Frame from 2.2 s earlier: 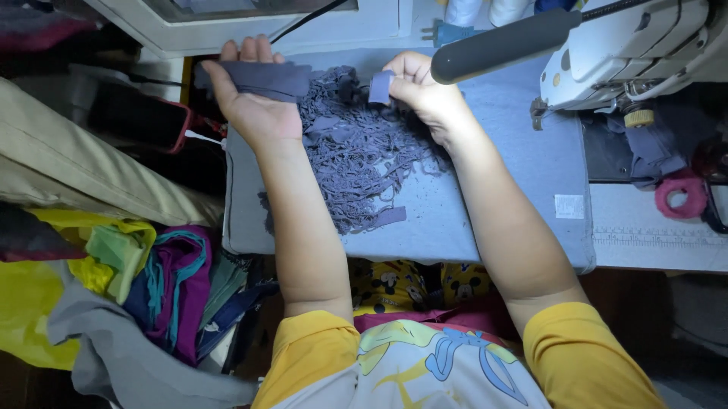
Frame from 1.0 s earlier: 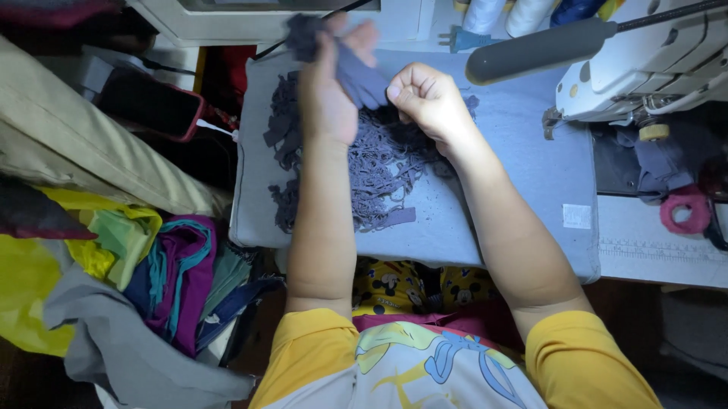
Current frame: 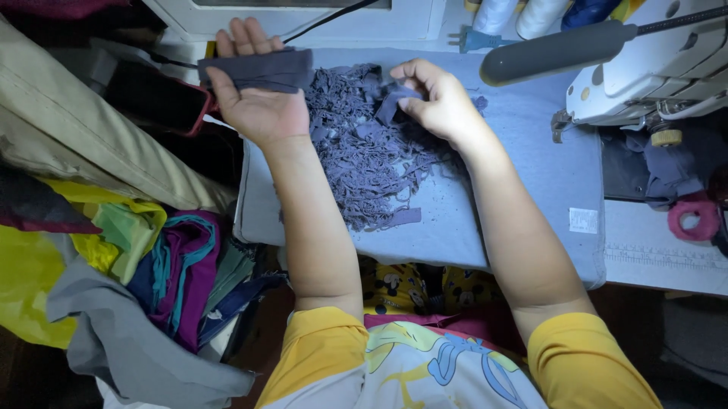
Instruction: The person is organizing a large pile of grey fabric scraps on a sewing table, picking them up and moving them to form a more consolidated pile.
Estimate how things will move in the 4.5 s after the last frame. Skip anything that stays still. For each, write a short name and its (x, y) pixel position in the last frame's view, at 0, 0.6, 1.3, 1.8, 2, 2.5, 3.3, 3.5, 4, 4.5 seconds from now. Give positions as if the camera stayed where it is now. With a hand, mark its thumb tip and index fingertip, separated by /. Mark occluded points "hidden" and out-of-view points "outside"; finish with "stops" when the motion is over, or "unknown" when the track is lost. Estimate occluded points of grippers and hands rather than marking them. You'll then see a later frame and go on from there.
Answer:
bundle of grey fabric strips: (257, 70) (387, 82) (406, 87) (365, 82) (385, 88) (389, 83) (407, 95) (417, 92) (276, 68) (233, 81)
grey fabric strip: (395, 102) (426, 48) (429, 80) (433, 93) (441, 78) (437, 77) (438, 100) (432, 85) hidden hidden
left hand: (218, 62)/(238, 23) (381, 41)/(417, 42) (409, 53)/(428, 50) (341, 36)/(364, 35) (399, 52)/(403, 47) (418, 78)/(418, 59) (393, 38)/(433, 61) (408, 40)/(449, 43) (261, 44)/(251, 25) (193, 74)/(184, 56)
right hand: (402, 103)/(392, 76) (441, 55)/(447, 60) (423, 85)/(434, 87) (453, 96)/(432, 79) (444, 80)/(448, 64) (461, 66)/(467, 52) (434, 87)/(443, 25) (431, 84)/(444, 9) (401, 97)/(394, 87) (342, 99)/(316, 90)

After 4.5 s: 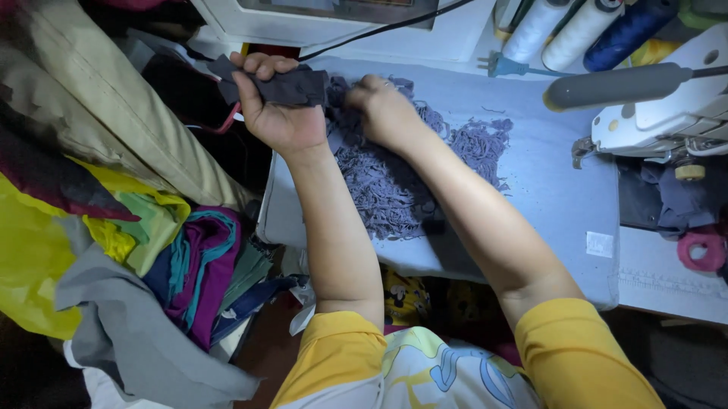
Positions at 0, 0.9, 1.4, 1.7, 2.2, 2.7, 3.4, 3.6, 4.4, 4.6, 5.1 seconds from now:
bundle of grey fabric strips: (276, 86) (291, 81) (366, 81) (416, 90) (289, 86) (287, 86) (309, 90) (330, 89) (324, 77) (323, 83) (326, 83)
pile of shredded grey fabric scraps: (384, 161) (384, 161) (384, 161) (384, 161) (384, 161) (393, 166) stops
grey fabric strip: hidden (414, 122) (463, 79) (431, 87) hidden hidden hidden hidden hidden hidden hidden
grey fabric strip: hidden hidden hidden hidden hidden hidden (371, 84) (391, 64) hidden hidden hidden
left hand: (239, 77)/(233, 59) (253, 70)/(251, 52) (352, 47)/(366, 46) (411, 54)/(433, 63) (247, 69)/(256, 58) (246, 76)/(258, 62) (266, 68)/(285, 62) (314, 56)/(319, 59) (322, 67)/(309, 49) (305, 61)/(300, 46) (313, 60)/(305, 47)
right hand: (372, 112)/(347, 102) (430, 122)/(425, 106) (457, 80)/(461, 72) (434, 86)/(424, 61) (425, 94)/(420, 69) (457, 129)/(448, 126) (385, 82)/(382, 79) (402, 54)/(404, 59) (414, 77)/(400, 70) (416, 93)/(403, 68) (418, 83)/(410, 76)

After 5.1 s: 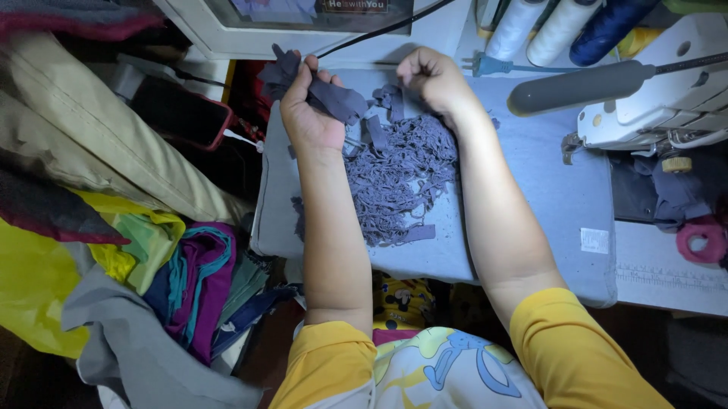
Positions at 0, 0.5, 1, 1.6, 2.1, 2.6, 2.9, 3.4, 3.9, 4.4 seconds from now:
bundle of grey fabric strips: (318, 89) (322, 88) (319, 90) (346, 83) (298, 94) (336, 91) (358, 91) (240, 121) (227, 130) (242, 117)
grey fabric strip: (394, 100) (394, 100) (386, 92) (365, 91) hidden hidden hidden hidden hidden hidden
grey fabric strip: hidden hidden hidden hidden (362, 110) (383, 94) (366, 75) hidden hidden hidden
left hand: (304, 67)/(296, 55) (303, 60)/(305, 53) (292, 60)/(299, 53) (357, 63)/(364, 58) (267, 71)/(273, 68) (328, 62)/(337, 61) (380, 78)/(372, 61) (194, 110)/(192, 87) (174, 123)/(174, 96) (200, 105)/(202, 81)
right hand: (411, 82)/(402, 77) (401, 82)/(390, 82) (382, 74)/(386, 73) (353, 58)/(345, 60) (365, 122)/(362, 104) (381, 77)/(369, 46) (370, 59)/(363, 28) (363, 115)/(351, 103) (325, 160)/(306, 161) (338, 95)/(338, 79)

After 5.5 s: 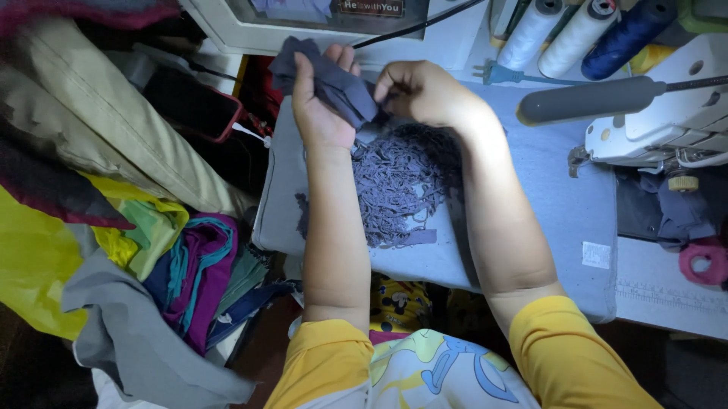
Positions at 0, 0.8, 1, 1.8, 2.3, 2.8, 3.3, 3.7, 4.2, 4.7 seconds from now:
bundle of grey fabric strips: (325, 83) (411, 100) (473, 179) (673, 183) (670, 174) (680, 184) stops
pile of shredded grey fabric scraps: (396, 175) (396, 175) (396, 175) (396, 175) (396, 175) (396, 175) (396, 175) (379, 172) (374, 156) (368, 162)
left hand: (297, 61)/(326, 48) (377, 70)/(387, 35) (361, 67)/(368, 37) (377, 64)/(379, 46) (367, 57)/(371, 45) (193, 58)/(207, 9) (309, 115)/(299, 96) (347, 132)/(341, 101) (367, 136)/(349, 93) (305, 124)/(296, 77)
right hand: (394, 106)/(377, 101) (409, 109)/(406, 92) (479, 194)/(460, 161) (619, 166)/(669, 141) (621, 158)/(657, 135) (513, 235)/(523, 200) (494, 218)/(496, 185) (418, 158)/(419, 119) (373, 96)/(376, 82) (347, 106)/(345, 61)

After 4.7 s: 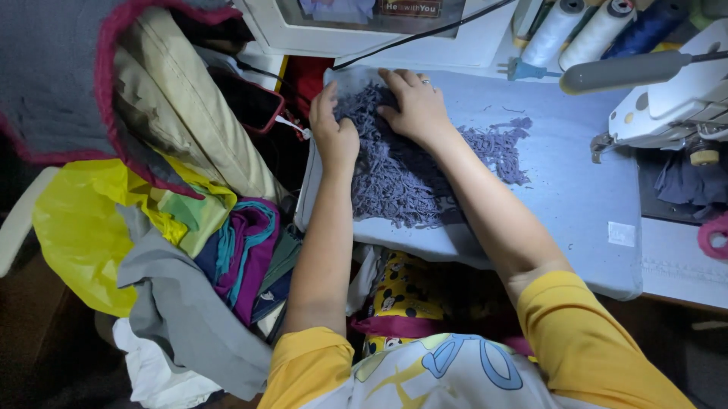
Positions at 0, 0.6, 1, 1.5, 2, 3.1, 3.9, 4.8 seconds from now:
pile of shredded grey fabric scraps: (400, 161) (407, 158) (407, 160) (404, 157) (392, 150) (395, 144) (405, 151) (398, 149)
short grey fabric strip: (453, 217) (453, 217) (453, 217) (453, 217) (453, 217) (453, 217) (452, 197) hidden
left hand: (339, 126)/(335, 83) (378, 120)/(376, 86) (364, 117)/(376, 92) (342, 114)/(333, 91) (352, 170)/(367, 157) (433, 201)/(415, 166) (394, 192)/(378, 167) (393, 209)/(389, 196)
right hand: (380, 109)/(380, 68) (384, 113)/(375, 81) (478, 160)/(490, 121) (484, 170)/(485, 137) (437, 150)/(443, 147) (437, 142)/(423, 131) (462, 199)/(473, 197) (408, 134)/(411, 117)

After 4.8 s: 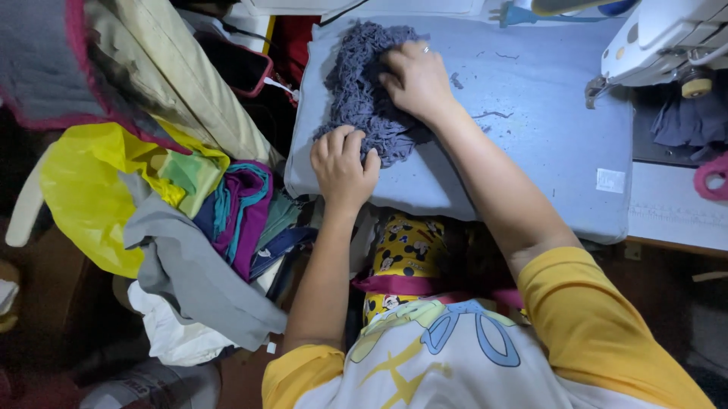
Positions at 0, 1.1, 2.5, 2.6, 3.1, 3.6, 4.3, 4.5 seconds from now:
pile of shredded grey fabric scraps: (373, 93) (392, 117) stops
left hand: (368, 149)/(363, 137) (381, 266)/(373, 251) (498, 356)/(477, 338) (502, 355)/(475, 324) (507, 355)/(489, 343) (487, 335)/(467, 313) (508, 355)/(488, 344) (509, 358)/(489, 348)
right hand: (384, 78)/(386, 60) (545, 236)/(538, 219) (447, 309)/(436, 281) (443, 299)/(433, 275) (446, 307)/(435, 282) stops

